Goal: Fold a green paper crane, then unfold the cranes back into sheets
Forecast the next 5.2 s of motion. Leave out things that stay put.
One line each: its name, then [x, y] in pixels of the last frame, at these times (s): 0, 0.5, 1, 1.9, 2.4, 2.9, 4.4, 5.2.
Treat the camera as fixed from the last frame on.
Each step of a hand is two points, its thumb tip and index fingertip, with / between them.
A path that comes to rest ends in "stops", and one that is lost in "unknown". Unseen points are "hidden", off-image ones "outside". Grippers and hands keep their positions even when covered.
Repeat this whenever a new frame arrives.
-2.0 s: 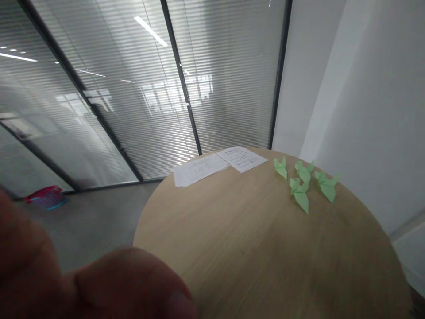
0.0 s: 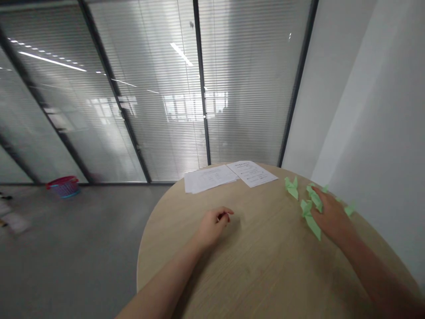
green paper crane: [310, 215] [302, 217] [261, 240] [262, 259] [260, 262] [257, 254] [255, 220] [246, 216]
left hand: [227, 216]/[234, 215] [226, 214]/[232, 212] [247, 207]/[250, 202] [253, 228]/[258, 230] [252, 227]/[255, 230] [253, 224]/[250, 228] [243, 210]/[241, 212] [238, 208]/[234, 205]
right hand: [313, 205]/[311, 188] [301, 203]/[300, 188] [258, 216]/[255, 200] [255, 234]/[250, 219] [252, 235]/[248, 217] [253, 231]/[250, 214] [262, 216]/[262, 217] [258, 223]/[256, 220]

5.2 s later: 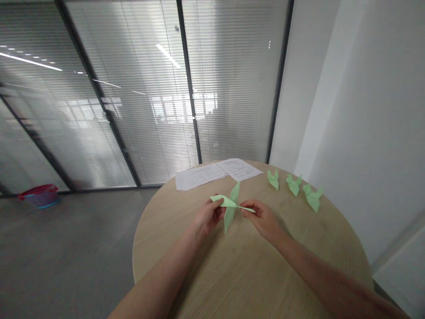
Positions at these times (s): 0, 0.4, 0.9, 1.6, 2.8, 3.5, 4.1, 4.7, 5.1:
green paper crane: [231, 205] [229, 205] [236, 206] [233, 206] [236, 210] [239, 213] [237, 211] [233, 209] [240, 212]
left hand: [225, 200]/[221, 197] [223, 197]/[209, 188] [231, 204]/[232, 193] [234, 206]/[236, 205] [228, 198]/[229, 194] [226, 207]/[232, 203] [231, 215]/[236, 201] [226, 209]/[233, 201] [233, 212]/[239, 204]

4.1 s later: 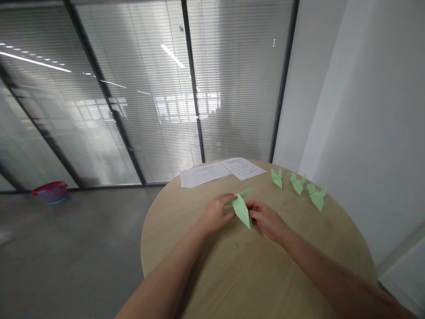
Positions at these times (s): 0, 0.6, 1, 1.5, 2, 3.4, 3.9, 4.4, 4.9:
left hand: [235, 212]/[240, 198] [230, 205]/[237, 198] [237, 208]/[242, 201] [234, 206]/[238, 201] [235, 211]/[243, 203] [235, 202]/[239, 205] [236, 204]/[237, 197] [241, 215]/[244, 205] [230, 203]/[235, 199]
right hand: [243, 213]/[241, 210] [243, 210]/[243, 207] [241, 211]/[239, 201] [239, 212]/[238, 206] [244, 214]/[242, 200] [245, 209]/[243, 202] [251, 209]/[246, 197] [248, 208]/[245, 198] [243, 219]/[236, 210]

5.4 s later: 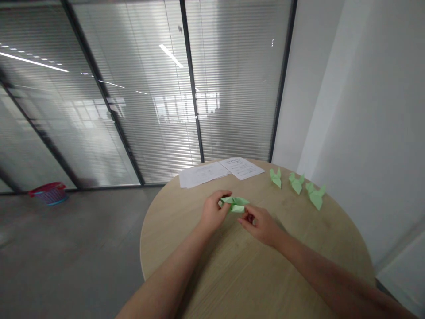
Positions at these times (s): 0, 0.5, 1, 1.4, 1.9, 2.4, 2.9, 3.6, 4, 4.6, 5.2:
green paper crane: [234, 205] [232, 204] [231, 199] [239, 207] [243, 204] [242, 202] [244, 205] [242, 205] [243, 208] [240, 211] [237, 215]
left hand: [226, 204]/[233, 196] [226, 205]/[234, 200] [227, 200]/[229, 197] [234, 208]/[239, 204] [237, 207]/[244, 207] [241, 210]/[245, 206] [239, 210]/[246, 206] [233, 204]/[237, 195] [241, 206]/[235, 209] [240, 208]/[235, 203] [239, 213]/[236, 207]
right hand: [240, 221]/[238, 218] [238, 224]/[230, 214] [246, 204]/[245, 209] [243, 202]/[242, 212] [247, 202]/[248, 207] [247, 201]/[248, 203] [248, 201]/[249, 202] [244, 204]/[243, 201] [247, 206]/[247, 201] [245, 207]/[248, 198] [242, 211]/[240, 209]

